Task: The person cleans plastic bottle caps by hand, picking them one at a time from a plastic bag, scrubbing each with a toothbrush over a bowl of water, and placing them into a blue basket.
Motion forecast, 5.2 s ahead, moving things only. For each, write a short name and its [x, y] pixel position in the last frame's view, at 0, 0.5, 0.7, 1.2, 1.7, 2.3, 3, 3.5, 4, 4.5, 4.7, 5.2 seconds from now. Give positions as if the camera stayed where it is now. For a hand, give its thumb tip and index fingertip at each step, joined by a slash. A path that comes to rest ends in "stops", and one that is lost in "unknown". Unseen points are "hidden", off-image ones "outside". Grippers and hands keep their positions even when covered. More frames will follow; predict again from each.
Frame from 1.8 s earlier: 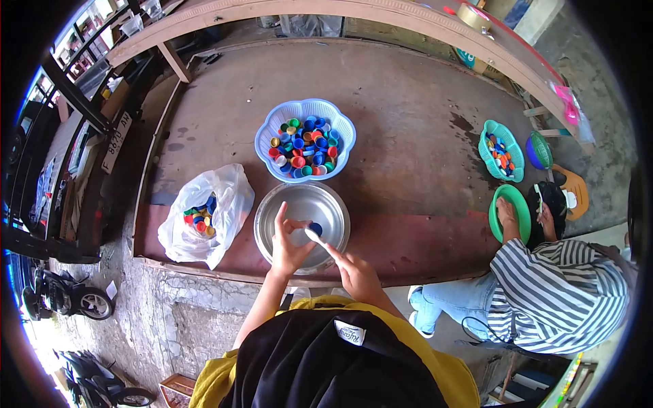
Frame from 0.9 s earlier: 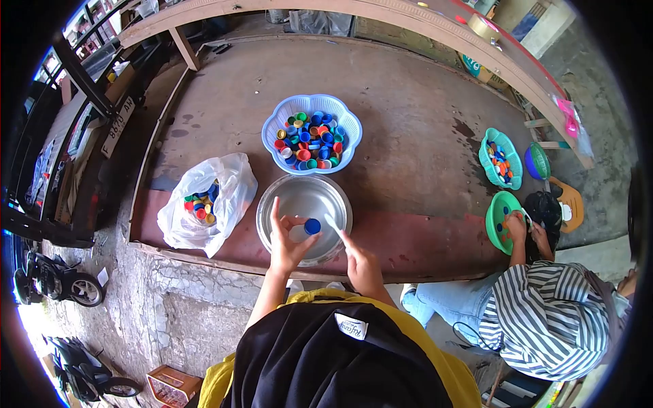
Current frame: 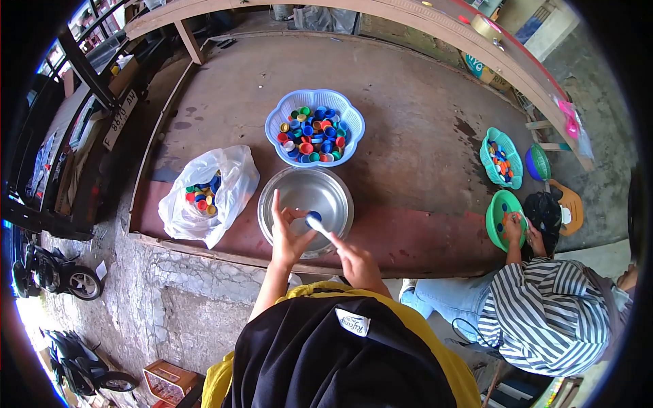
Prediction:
white and pink toothbrush: [326, 235] [325, 235] [331, 235] [329, 233] [321, 236] [339, 224] [336, 214] [328, 217] [325, 220] [319, 225] stops
blue bottle cap: [314, 217] [310, 220] [310, 223] [310, 223] [313, 222] [312, 211] [311, 213] [308, 214] [303, 215] [299, 216] stops
left hand: [321, 229]/[277, 190] [316, 232]/[274, 192] [318, 234]/[278, 193] [316, 234]/[278, 192] [318, 234]/[278, 193] [314, 221]/[282, 190] [305, 220]/[290, 194] [302, 220]/[294, 196] [304, 219]/[305, 211] [303, 216]/[298, 210] stops
right hand: [346, 249]/[340, 226] [344, 252]/[336, 230] [345, 255]/[337, 233] [345, 253]/[335, 232] [343, 251]/[334, 229] [347, 244]/[344, 224] [350, 235]/[344, 212] [346, 237]/[341, 214] [339, 242]/[332, 216] [331, 245]/[327, 220] [326, 249]/[320, 225] [326, 249]/[322, 226]

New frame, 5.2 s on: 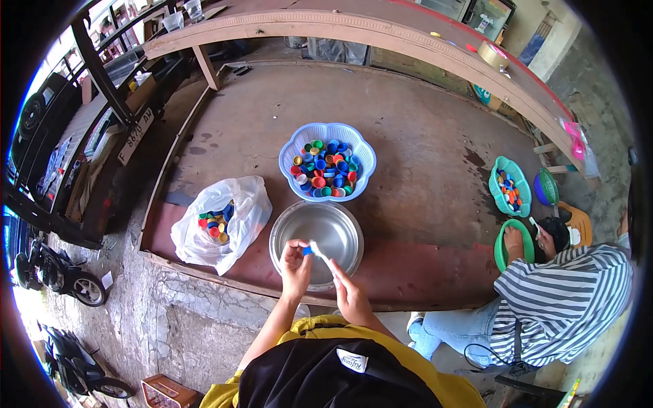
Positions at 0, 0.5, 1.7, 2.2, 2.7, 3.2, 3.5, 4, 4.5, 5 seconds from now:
white and pink toothbrush: [325, 259] [336, 264] [327, 268] [337, 251] [343, 255] [342, 259] [332, 263] [330, 262] [333, 261] [344, 258]
blue bottle cap: [307, 251] [310, 251] [313, 247] [316, 247] [320, 242] [316, 247] [312, 248] [318, 248] [314, 253] [321, 249]
left hand: [310, 253]/[305, 246] [309, 253]/[306, 243] [309, 245]/[313, 246] [309, 246]/[312, 249] [315, 249]/[319, 235] [307, 246]/[318, 249] [300, 243]/[320, 251] [303, 243]/[323, 254] [300, 248]/[321, 255] [307, 245]/[327, 254]
right hand: [336, 283]/[332, 261] [340, 281]/[338, 259] [346, 282]/[335, 264] [350, 271]/[341, 251] [351, 274]/[345, 253] [349, 274]/[345, 255] [345, 278]/[337, 262] [342, 278]/[333, 260] [345, 276]/[338, 258] [351, 275]/[347, 257]

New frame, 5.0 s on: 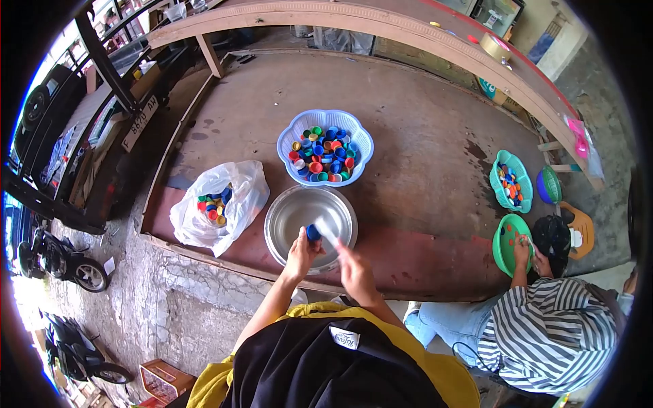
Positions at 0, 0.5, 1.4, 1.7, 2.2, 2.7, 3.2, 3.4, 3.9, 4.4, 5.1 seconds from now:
white and pink toothbrush: [335, 242] [344, 244] [321, 241] [334, 237] [339, 249] [336, 248] [320, 245] [318, 247] [334, 249] [350, 251] [354, 257]
blue bottle cap: [313, 233] [313, 237] [308, 237] [309, 237] [318, 203] hidden hidden hidden hidden hidden hidden
yellow bottle cap: [221, 220] [221, 220] [221, 220] [221, 220] [221, 220] [221, 220] [221, 220] [223, 219] [229, 216] [312, 233] [312, 232]
left hand: [300, 228]/[319, 238] [298, 231]/[320, 240] [294, 231]/[313, 239] [296, 230]/[314, 242] [308, 196]/[323, 209] [277, 212]/[285, 214] [218, 221]/[216, 216] [223, 218]/[219, 219] [232, 220]/[224, 211] [312, 241]/[311, 213] [315, 239]/[316, 216]
right hand: [341, 259]/[338, 241] [346, 257]/[343, 238] [332, 260]/[327, 239] [339, 254]/[336, 233] [345, 265]/[343, 249] [343, 265]/[341, 248] [328, 260]/[324, 242] [326, 262]/[322, 244] unknown

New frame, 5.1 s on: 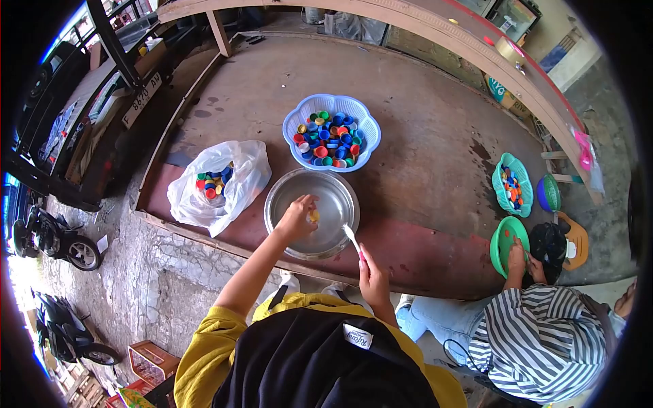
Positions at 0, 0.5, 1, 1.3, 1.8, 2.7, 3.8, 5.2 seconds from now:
white and pink toothbrush: [356, 245] [351, 241] [355, 238] [353, 234] [316, 224] [333, 218] stops
yellow bottle cap: [313, 216] [311, 191] [312, 201] [320, 208] [311, 211] [306, 210] [304, 211] [313, 207]
left hand: [316, 224]/[319, 200] [315, 205]/[316, 192] [318, 211]/[321, 181] [320, 218]/[307, 173] [309, 221]/[297, 176] [305, 218]/[289, 166] [307, 219]/[279, 168] [307, 211]/[299, 185]
right hand: [360, 262]/[362, 244] [356, 258]/[357, 241] [360, 258]/[360, 240] [354, 253]/[357, 234] [329, 247]/[320, 225] [337, 241]/[335, 219] [334, 236]/[334, 216] [340, 236]/[342, 217]

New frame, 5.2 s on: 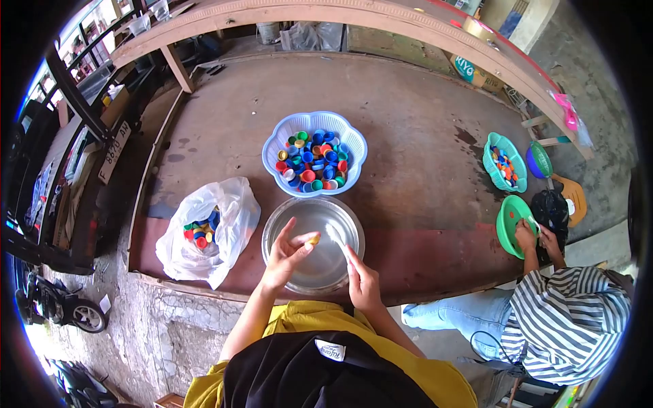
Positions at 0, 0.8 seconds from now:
white and pink toothbrush: [342, 246] [325, 254]
left hand: [309, 246]/[294, 218] [306, 243]/[306, 223]
right hand: [351, 265]/[348, 245] [340, 269]/[334, 248]

